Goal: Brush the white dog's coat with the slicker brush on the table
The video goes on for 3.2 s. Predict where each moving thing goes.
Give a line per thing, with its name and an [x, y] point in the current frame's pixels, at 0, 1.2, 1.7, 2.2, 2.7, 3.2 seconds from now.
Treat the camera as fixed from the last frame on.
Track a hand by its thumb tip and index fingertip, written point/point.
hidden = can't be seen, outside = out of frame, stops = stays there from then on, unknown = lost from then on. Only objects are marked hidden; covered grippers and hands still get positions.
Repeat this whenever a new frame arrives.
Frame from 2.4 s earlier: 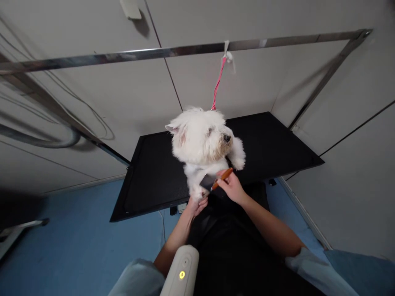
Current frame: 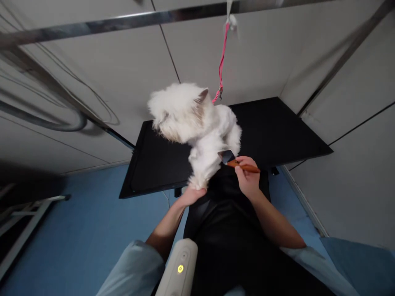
slicker brush with wooden handle: [234, 162] [213, 171] [214, 169] [205, 173] [207, 169] [202, 171]
white dog: hidden hidden [195, 141] [188, 143] [187, 144] [186, 145]
right hand: [227, 173]/[230, 173] [216, 172]/[218, 169] [215, 176]/[216, 173] [207, 180]/[205, 177] [209, 176]/[209, 174] [204, 176]/[203, 174]

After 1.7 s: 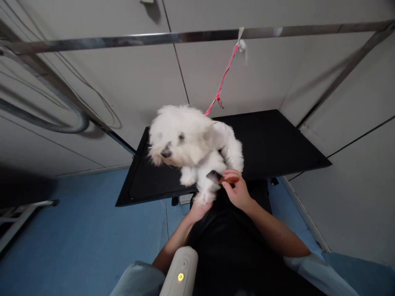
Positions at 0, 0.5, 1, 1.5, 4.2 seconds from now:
slicker brush with wooden handle: [220, 178] [211, 181] [213, 177] [207, 179] [212, 184]
white dog: [200, 148] [193, 149] [191, 150] [190, 151] [197, 146]
left hand: [214, 202]/[212, 186] [209, 201]/[209, 188] [208, 197]/[206, 182] [209, 196]/[208, 183] [207, 205]/[209, 191]
right hand: [221, 185]/[222, 182] [212, 188]/[211, 185] [215, 184]/[215, 182] [209, 184]/[209, 182] [215, 185]/[214, 181]

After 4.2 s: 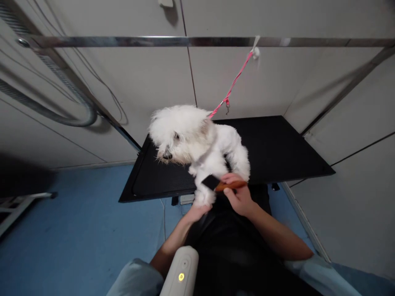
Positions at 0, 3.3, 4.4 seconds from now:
slicker brush with wooden handle: [220, 185] [226, 184] [214, 192]

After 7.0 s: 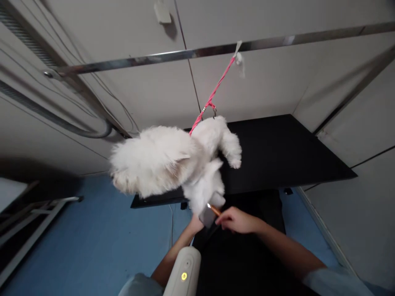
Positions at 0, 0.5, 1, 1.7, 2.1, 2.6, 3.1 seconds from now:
slicker brush with wooden handle: [211, 214] [230, 171] [261, 185] [235, 178] [236, 184] [227, 190] [237, 173]
white dog: [182, 162] [192, 169] [232, 155] [238, 161] [243, 162] [250, 164] [255, 162]
right hand: [220, 213]/[213, 215] [217, 189]/[218, 190] [251, 200]/[246, 193] [231, 191]/[226, 187] [226, 191]/[222, 186] [225, 192]/[222, 181] [229, 189]/[227, 179]

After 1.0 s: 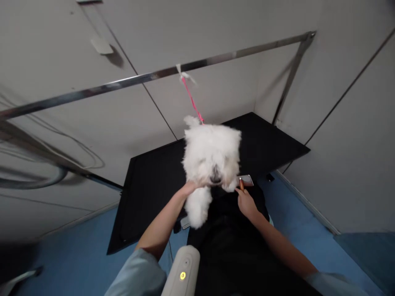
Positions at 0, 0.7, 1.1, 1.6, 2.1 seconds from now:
slicker brush with wooden handle: [243, 183] [218, 184] [221, 189] [214, 198] [218, 178]
white dog: [209, 163] [213, 167] [217, 167] [222, 168] [226, 164]
left hand: [205, 182]/[204, 176] [202, 191]/[203, 185] unknown
right hand: [237, 200]/[232, 194] [217, 197]/[212, 195] [213, 199]/[208, 195] [211, 200]/[207, 190] [214, 196]/[210, 187]

